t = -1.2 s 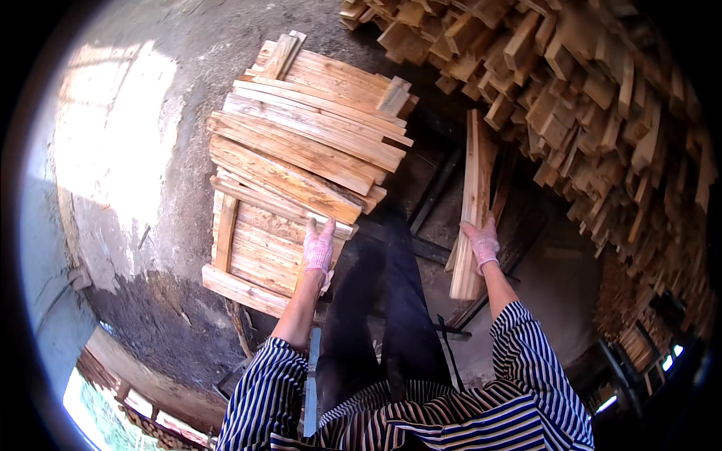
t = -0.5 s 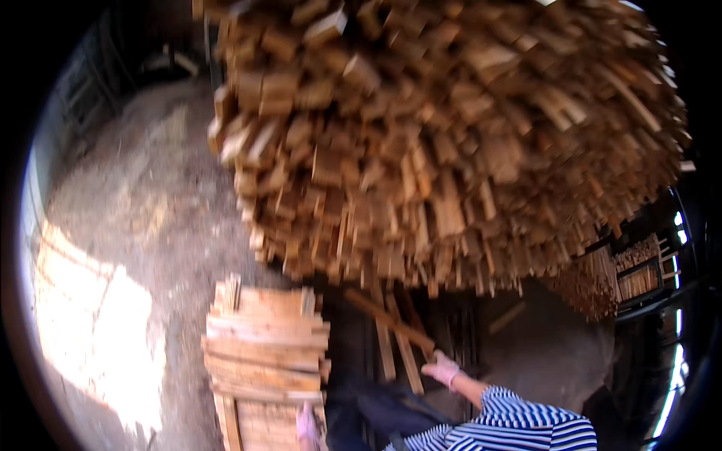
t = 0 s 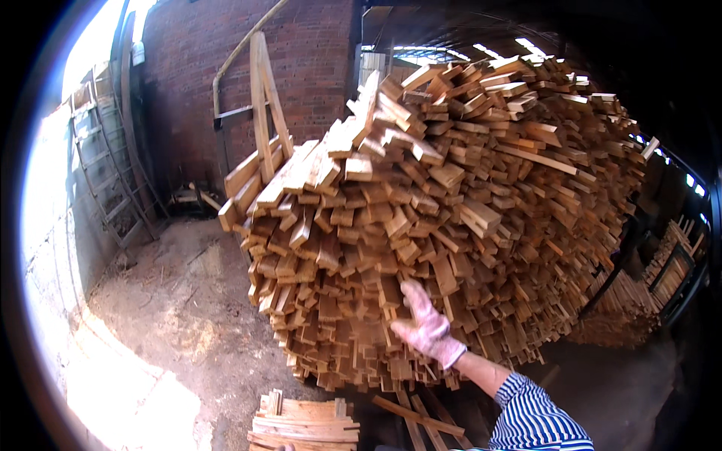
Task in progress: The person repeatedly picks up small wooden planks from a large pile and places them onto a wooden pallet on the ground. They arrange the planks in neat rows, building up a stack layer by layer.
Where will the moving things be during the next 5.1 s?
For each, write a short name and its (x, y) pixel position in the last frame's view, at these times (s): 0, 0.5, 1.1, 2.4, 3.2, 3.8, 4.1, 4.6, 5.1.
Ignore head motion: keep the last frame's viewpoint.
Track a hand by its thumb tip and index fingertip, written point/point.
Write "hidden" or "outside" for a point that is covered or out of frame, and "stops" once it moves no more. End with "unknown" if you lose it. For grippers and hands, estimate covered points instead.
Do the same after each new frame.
wide pale wooden plank: hidden (367, 117) (383, 88) (380, 213) outside outside outside outside outside
bunch of long wooden planks: hidden (422, 100) (422, 86) (406, 212) outside (303, 428) stops
left hand: (287, 434)/(288, 436) (322, 123)/(320, 122) (390, 85)/(391, 94) (418, 321)/(384, 286) outside outside outside outside outside
right hand: (393, 325)/(407, 284) (429, 127)/(447, 88) (422, 75)/(422, 70) (405, 286)/(415, 241) outside/(327, 446) (311, 440)/(306, 418) (311, 438)/(306, 420) (314, 437)/(308, 420) outside

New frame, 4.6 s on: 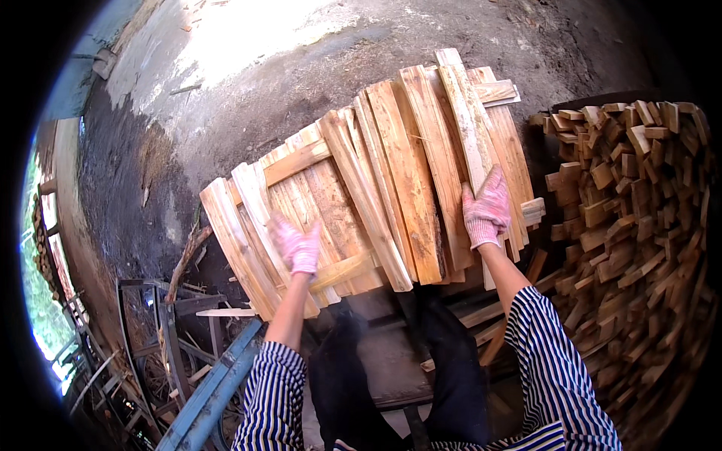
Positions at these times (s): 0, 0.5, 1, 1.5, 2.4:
wide pale wooden plank: (267, 229) (271, 235) (271, 235) (283, 237) (268, 241)
narrow tan wooden plank: (368, 201) (354, 216) (317, 232) (310, 274) (258, 283)
left hand: (321, 222)/(273, 211) (361, 189)/(351, 186) (342, 210)/(299, 205) (285, 211)/(242, 207) (231, 242)/(228, 234)
right hand: (467, 185)/(500, 166) (398, 206)/(416, 171) (396, 209)/(416, 172) (310, 229)/(330, 183) (260, 227)/(265, 202)

